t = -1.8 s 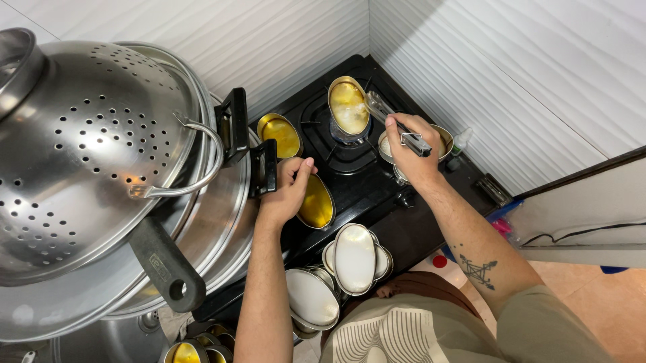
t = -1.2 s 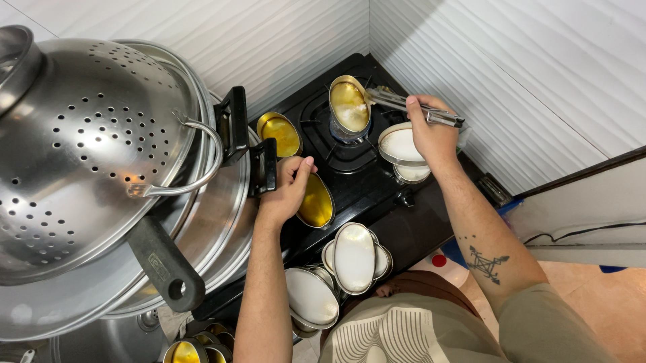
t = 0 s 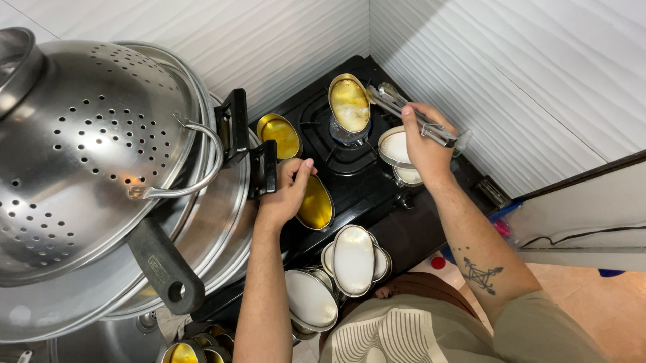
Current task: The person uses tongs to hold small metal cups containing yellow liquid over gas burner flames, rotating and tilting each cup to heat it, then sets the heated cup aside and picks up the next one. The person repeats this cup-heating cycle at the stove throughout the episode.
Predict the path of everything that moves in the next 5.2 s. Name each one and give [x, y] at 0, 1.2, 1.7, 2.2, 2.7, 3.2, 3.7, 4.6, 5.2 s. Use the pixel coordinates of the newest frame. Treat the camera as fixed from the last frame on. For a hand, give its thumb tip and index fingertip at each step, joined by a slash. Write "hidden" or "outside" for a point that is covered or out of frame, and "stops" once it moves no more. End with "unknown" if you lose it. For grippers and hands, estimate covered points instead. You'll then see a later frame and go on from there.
metal tongs: [414, 118] [406, 129] [374, 128] [364, 117] [357, 114] [404, 62] [425, 106] [421, 126] [387, 132]
oval metal cup with yellow liquid: [349, 104] [349, 104] [343, 110] [338, 108] [340, 108] [346, 121] [347, 127] [345, 86] [352, 103]
right hand: [406, 110]/[408, 106] [396, 122]/[400, 122] [366, 133]/[366, 127] [354, 127]/[358, 118] [346, 115]/[355, 107] [392, 60]/[401, 74] [423, 96]/[418, 105] [433, 116]/[420, 120] [379, 138]/[379, 129]

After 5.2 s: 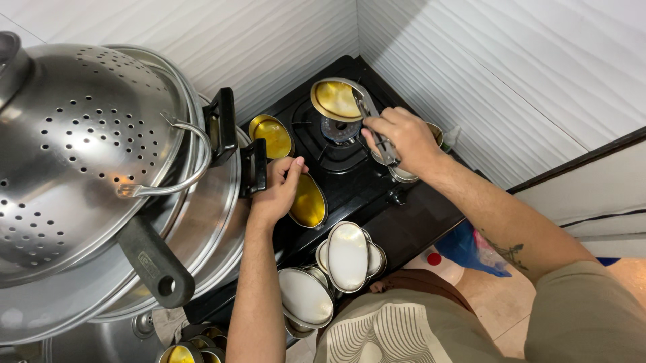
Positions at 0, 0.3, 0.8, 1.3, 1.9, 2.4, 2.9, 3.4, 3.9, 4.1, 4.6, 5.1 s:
metal tongs: [373, 127] [369, 137] [357, 141] [336, 131] [368, 104] [372, 121] [364, 135] [381, 137] [387, 140] [390, 137] [359, 139] [321, 167]
oval metal cup with yellow liquid: [339, 100] [338, 104] [327, 111] [311, 115] [312, 120] [313, 138] [309, 138] [310, 135] [313, 135] [316, 133] [306, 138] [296, 141]
left hand: [300, 160]/[302, 171] [300, 161]/[301, 172] [297, 163]/[299, 173] [291, 167]/[296, 177] [288, 170]/[292, 180] [288, 173]/[292, 183] [287, 172]/[292, 182] [287, 172]/[291, 184] [286, 170]/[291, 180] stops
right hand: [367, 133]/[366, 124] [360, 145]/[362, 137] [351, 152]/[353, 144] [326, 142]/[331, 136] [357, 90]/[363, 99] [364, 111]/[370, 118] [356, 122]/[363, 130] [385, 119]/[381, 127] [395, 123]/[386, 131] [398, 122]/[390, 131] [346, 134]/[352, 135] [310, 169]/[314, 165]

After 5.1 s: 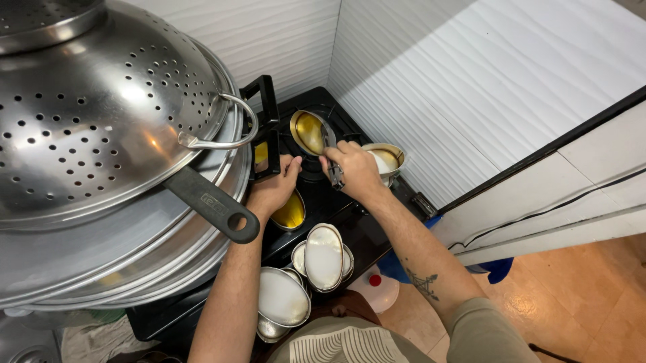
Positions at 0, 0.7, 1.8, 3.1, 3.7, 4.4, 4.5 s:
metal tongs: [331, 157] hidden [376, 121] [378, 138] [385, 142] [381, 124] [388, 117]
oval metal cup with yellow liquid: [312, 133] [308, 125] [321, 131] [318, 132] [325, 125] [342, 118] [341, 118]
left hand: [299, 159]/[297, 170] [469, 74]/[498, 9] [382, 156]/[385, 136] [308, 161]/[300, 163] [308, 164]/[299, 158] stops
right hand: [322, 159]/[324, 155] [341, 145]/[336, 129] [371, 111]/[370, 117] [380, 127]/[373, 133] [392, 132]/[383, 136] [371, 122]/[373, 115] [376, 115]/[378, 108]

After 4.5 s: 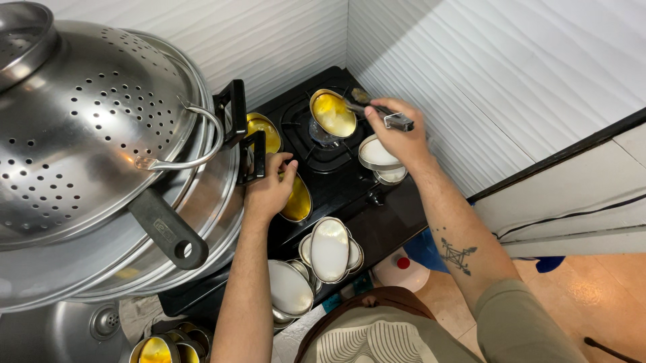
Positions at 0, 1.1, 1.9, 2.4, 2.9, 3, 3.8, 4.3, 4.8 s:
metal tongs: [382, 111] [356, 141] [380, 109] [362, 90] [366, 120] [368, 127] [376, 117] [385, 104] [376, 98]
right hand: [367, 110]/[371, 101] [346, 143]/[346, 137] [372, 103]/[378, 97] [349, 93]/[350, 88] [357, 125]/[359, 115] [357, 132]/[359, 123] [369, 112]/[371, 106] [372, 93]/[378, 90] [363, 97]/[368, 93]

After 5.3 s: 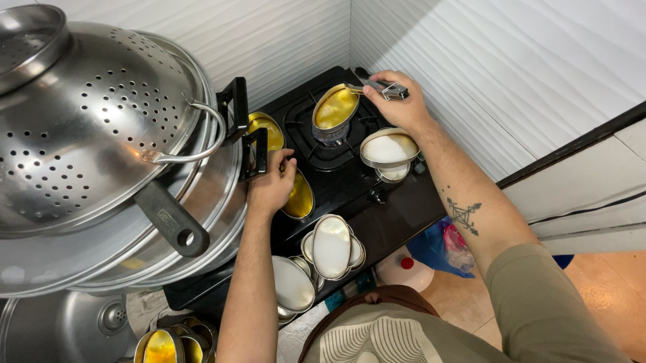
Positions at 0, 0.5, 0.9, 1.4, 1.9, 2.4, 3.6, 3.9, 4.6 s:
metal tongs: [378, 87] [391, 85] [373, 94] [369, 104] [390, 106] [388, 134] [375, 137] [377, 125] [363, 145]
oval metal cup with yellow liquid: [335, 108] [336, 112] [335, 113] [336, 114] [323, 110] [328, 123] [322, 130] [332, 113] [339, 114]
right hand: [362, 85]/[368, 76] [380, 78]/[388, 84] [358, 108]/[357, 90] [359, 117]/[360, 107] [389, 93]/[384, 100] [389, 121]/[383, 131] [368, 126]/[369, 130] [366, 125]/[367, 120] [355, 150]/[357, 138]

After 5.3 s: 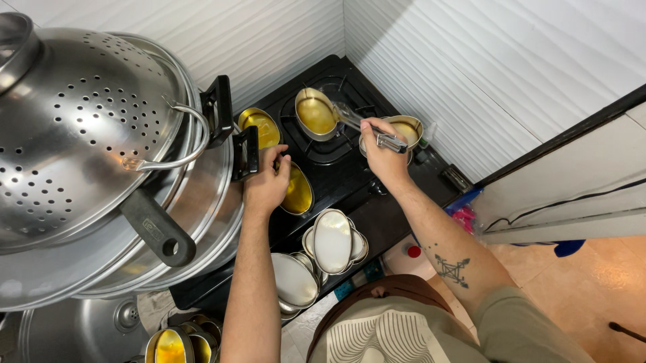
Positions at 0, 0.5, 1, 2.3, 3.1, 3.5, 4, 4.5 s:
metal tongs: [367, 128] [380, 116] [375, 112] [388, 120] [363, 134] [355, 132] [356, 133] [374, 113]
oval metal cup with yellow liquid: [316, 114] [319, 118] [319, 116] [329, 97] [335, 93] [329, 95] [330, 95] [318, 96]
right hand: [363, 124]/[364, 123] [375, 112]/[377, 112] [368, 104]/[371, 109] [393, 113]/[385, 117] [355, 140]/[355, 130] [348, 143]/[347, 132] [349, 141]/[347, 132] [367, 110]/[366, 106]

